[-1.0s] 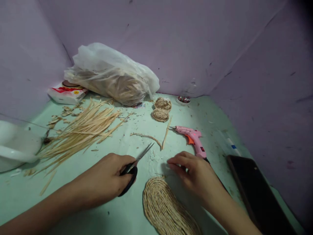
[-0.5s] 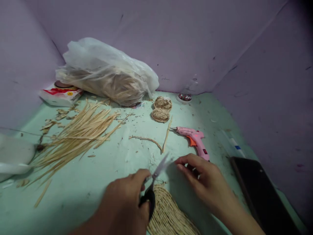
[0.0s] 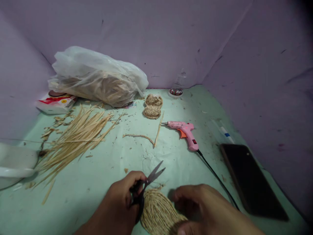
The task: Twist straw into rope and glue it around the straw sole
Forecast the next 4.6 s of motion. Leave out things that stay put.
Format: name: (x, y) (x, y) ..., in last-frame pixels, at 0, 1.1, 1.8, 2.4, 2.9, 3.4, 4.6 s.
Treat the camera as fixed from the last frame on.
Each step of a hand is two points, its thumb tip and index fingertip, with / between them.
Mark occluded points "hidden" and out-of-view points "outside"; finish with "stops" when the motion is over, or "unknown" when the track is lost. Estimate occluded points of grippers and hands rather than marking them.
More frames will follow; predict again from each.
black-handled scissors: (145, 185) (132, 168) (123, 180) (127, 185) (119, 226) (132, 149) (134, 148)
coiled straw sole: (164, 217) (161, 216) (152, 219) (156, 223) outside (147, 184) (149, 175)
left hand: (140, 201)/(146, 188) (144, 187)/(137, 161) (134, 197)/(130, 173) (135, 203)/(132, 178) outside/(126, 219) (141, 166)/(139, 147) (141, 161)/(139, 146)
right hand: (178, 222)/(172, 204) (143, 202)/(131, 180) (133, 222)/(149, 209) (135, 233)/(124, 201) outside (132, 203)/(140, 159) (137, 181)/(138, 181)

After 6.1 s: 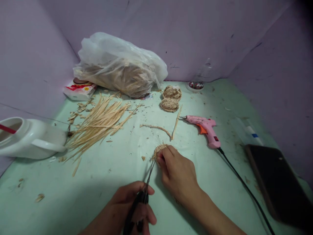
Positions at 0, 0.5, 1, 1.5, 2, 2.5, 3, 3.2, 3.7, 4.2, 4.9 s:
black-handled scissors: (144, 195) (148, 184) (149, 177) (150, 176) (148, 179) (148, 174) (147, 178) (148, 177) (149, 177) stops
left hand: (150, 204)/(153, 193) (153, 200)/(156, 185) (154, 190)/(157, 179) (152, 184)/(159, 179) (150, 187)/(158, 180) (149, 183)/(161, 176) (150, 185)/(160, 179) (151, 186)/(160, 180) (152, 187)/(160, 179) (152, 183)/(159, 179) (153, 188)/(158, 178)
right hand: (163, 159)/(160, 160) (163, 158)/(159, 160) (162, 158)/(159, 160) (162, 159)/(159, 160) (163, 159)/(159, 160) (163, 160)/(160, 161) (162, 159)/(157, 155) (159, 159)/(155, 156) (158, 159)/(157, 161) (158, 158)/(157, 162) (159, 160)/(158, 163)

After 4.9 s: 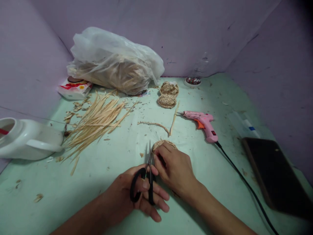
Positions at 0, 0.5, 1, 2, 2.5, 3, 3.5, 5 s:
black-handled scissors: (148, 171) (147, 171) (147, 172) (140, 177) (144, 181) (145, 179) (145, 177) (163, 179)
left hand: (151, 184)/(156, 174) (149, 182)/(157, 174) (147, 177)/(159, 174) (147, 178)/(153, 174) (150, 191)/(156, 176) (151, 193)/(153, 176) (151, 192)/(153, 175) (124, 181)/(126, 178)
right hand: (157, 156)/(156, 159) (157, 157)/(157, 159) (159, 156)/(157, 158) (159, 155)/(158, 158) (159, 155)/(158, 158) (159, 156)/(158, 158) (159, 157)/(158, 158) (169, 163)/(162, 167)

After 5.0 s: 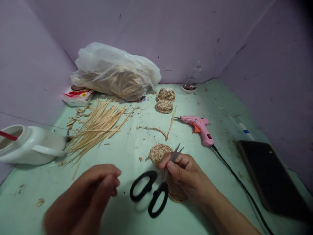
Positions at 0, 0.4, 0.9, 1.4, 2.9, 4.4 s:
black-handled scissors: (159, 181) (148, 202) (144, 196) hidden (150, 180) (148, 176)
left hand: (124, 183)/(125, 180) (153, 225)/(156, 210) (152, 220)/(156, 196) unknown
right hand: (165, 165)/(159, 170) (149, 196)/(152, 200) (144, 180)/(146, 185) (157, 157)/(151, 156) (157, 159)/(155, 162) (157, 161)/(156, 166)

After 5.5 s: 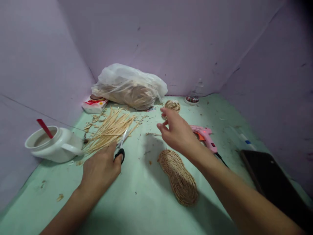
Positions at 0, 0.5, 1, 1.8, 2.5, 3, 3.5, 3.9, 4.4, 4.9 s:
black-handled scissors: (120, 147) (117, 131) (104, 127) (101, 132) stops
coiled straw sole: (178, 176) (176, 173) (183, 166) (169, 167) (170, 165) (155, 144) (150, 141) (148, 142) stops
pink hot glue gun: (203, 135) (203, 135) (203, 135) (203, 135) (203, 135) (203, 133) (231, 129) (205, 142) (193, 169) (184, 170)
left hand: (120, 153)/(118, 147) (116, 135)/(113, 134) (112, 130)/(107, 130) (150, 159)/(151, 150) (153, 160)/(154, 154) (148, 155)/(147, 140) (145, 154)/(146, 143) (141, 155)/(144, 147) (140, 152)/(142, 145) (141, 152)/(142, 144)
right hand: (161, 127)/(161, 114) (179, 189)/(171, 178) (189, 154)/(183, 150) (165, 173)/(168, 163) (177, 165)/(169, 170) (206, 139)/(210, 142) (218, 143)/(223, 140) (193, 158)/(188, 152) (185, 176)/(172, 172) (182, 176)/(177, 179)

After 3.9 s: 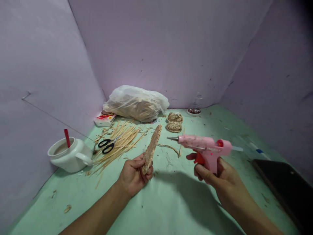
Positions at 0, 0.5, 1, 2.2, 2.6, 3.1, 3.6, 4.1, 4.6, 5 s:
coiled straw sole: (152, 149) (149, 147) (151, 148) (151, 148) (151, 148) (163, 163) (164, 169) (164, 169) stops
pink hot glue gun: (206, 149) (197, 175) (189, 178) (190, 175) (193, 166) (212, 147) (212, 150) stops
left hand: (146, 163)/(149, 156) (145, 161)/(147, 154) (146, 161)/(147, 154) (146, 161)/(147, 153) (146, 161)/(147, 153) (159, 168)/(157, 161) (157, 177)/(159, 165) (161, 184)/(164, 177) (161, 177)/(158, 162) (163, 171)/(156, 160)
right hand: (196, 165)/(193, 160) (189, 183)/(177, 179) (188, 184)/(182, 187) (187, 181)/(176, 175) (191, 175)/(185, 173) (213, 151)/(218, 158) (178, 193)/(176, 196) (175, 192)/(172, 195) (177, 195)/(175, 195) (174, 194)/(174, 194)

